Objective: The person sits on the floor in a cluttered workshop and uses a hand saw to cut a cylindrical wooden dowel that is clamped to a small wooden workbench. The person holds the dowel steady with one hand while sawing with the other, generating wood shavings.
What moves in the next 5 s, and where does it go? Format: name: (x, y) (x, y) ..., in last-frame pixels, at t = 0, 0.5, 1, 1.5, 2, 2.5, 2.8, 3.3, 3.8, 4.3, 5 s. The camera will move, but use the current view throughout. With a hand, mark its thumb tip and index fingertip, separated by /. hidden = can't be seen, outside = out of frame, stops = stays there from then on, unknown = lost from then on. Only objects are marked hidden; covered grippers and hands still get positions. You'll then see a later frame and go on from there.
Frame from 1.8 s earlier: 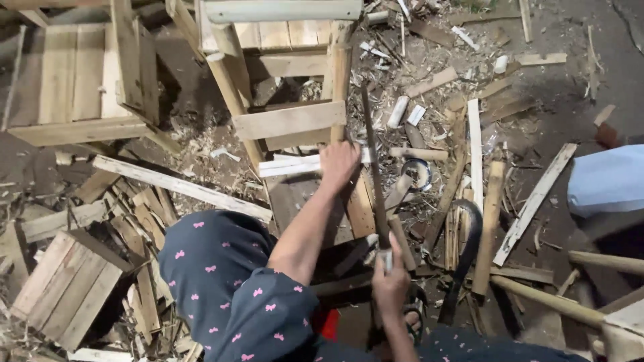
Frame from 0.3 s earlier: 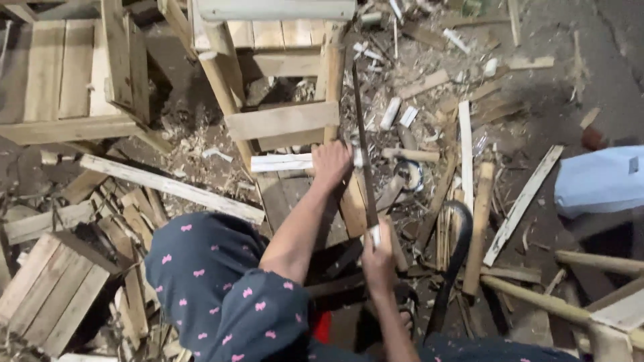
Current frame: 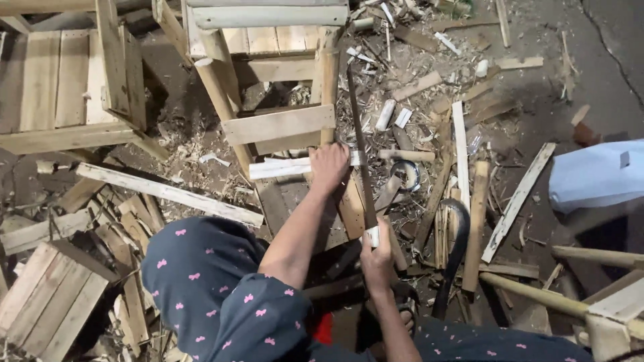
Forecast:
hand saw with white handle: (363, 166) (364, 166) (365, 172) (364, 167) (366, 171) (366, 179) (367, 185) (366, 172) (363, 170) (364, 178) (373, 179)
left hand: (344, 150)/(342, 159) (337, 150)/(329, 153) (309, 175)/(299, 170) (264, 201)/(261, 198) (290, 188)/(270, 167) (330, 167)/(324, 162) (351, 155)/(339, 154) (338, 149)/(335, 165) (339, 149)/(330, 155) (340, 146)/(334, 163) (338, 148)/(335, 165)
right hand: (366, 237)/(376, 221) (364, 235)/(374, 218) (362, 239)/(379, 218) (358, 237)/(371, 220) (356, 243)/(370, 228) (361, 246)/(375, 229) (365, 243)/(379, 226) (371, 240)/(379, 222) (370, 242)/(376, 232) (371, 247)/(389, 226) (382, 249)/(386, 247)

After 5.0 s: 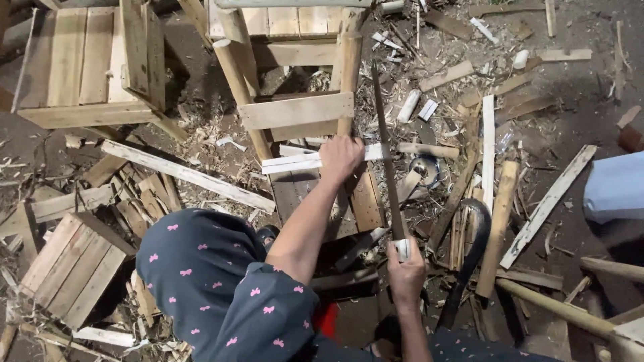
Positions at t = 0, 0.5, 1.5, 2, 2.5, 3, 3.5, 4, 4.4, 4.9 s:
hand saw with white handle: (388, 171) (384, 177) (383, 173) (381, 165) (383, 191) (386, 184) (385, 159) (380, 169) (382, 167) (382, 186)
right hand: (392, 244)/(397, 242) (388, 254)/(396, 247) (390, 250)/(394, 245) (385, 243)/(404, 226) (392, 263)/(392, 264) (390, 258)/(393, 258) (385, 240)/(392, 225) (382, 240)/(405, 224) (387, 240)/(389, 243) (388, 260)/(391, 265)

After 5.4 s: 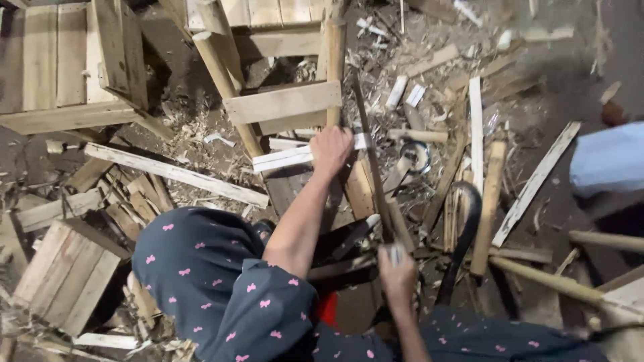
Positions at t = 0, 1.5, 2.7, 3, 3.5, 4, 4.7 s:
hand saw with white handle: (374, 173) (372, 169) (372, 172) (373, 173) (374, 182) (377, 188) (372, 172)
right hand: (375, 250)/(390, 247) (379, 244)/(384, 255) (373, 245)/(382, 237) (379, 252)/(394, 228) (385, 257)/(390, 266) (389, 264)/(397, 257) (381, 240)/(385, 245)

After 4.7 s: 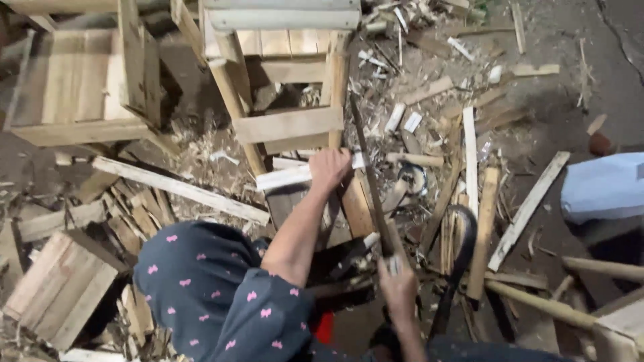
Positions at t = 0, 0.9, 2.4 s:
hand saw with white handle: (372, 189) (374, 206) (378, 184)
left hand: (342, 148)/(339, 163) (340, 151)/(336, 166) (347, 160)/(346, 165)
right hand: (381, 256)/(384, 261) (384, 281)/(394, 275) (382, 264)/(388, 263)

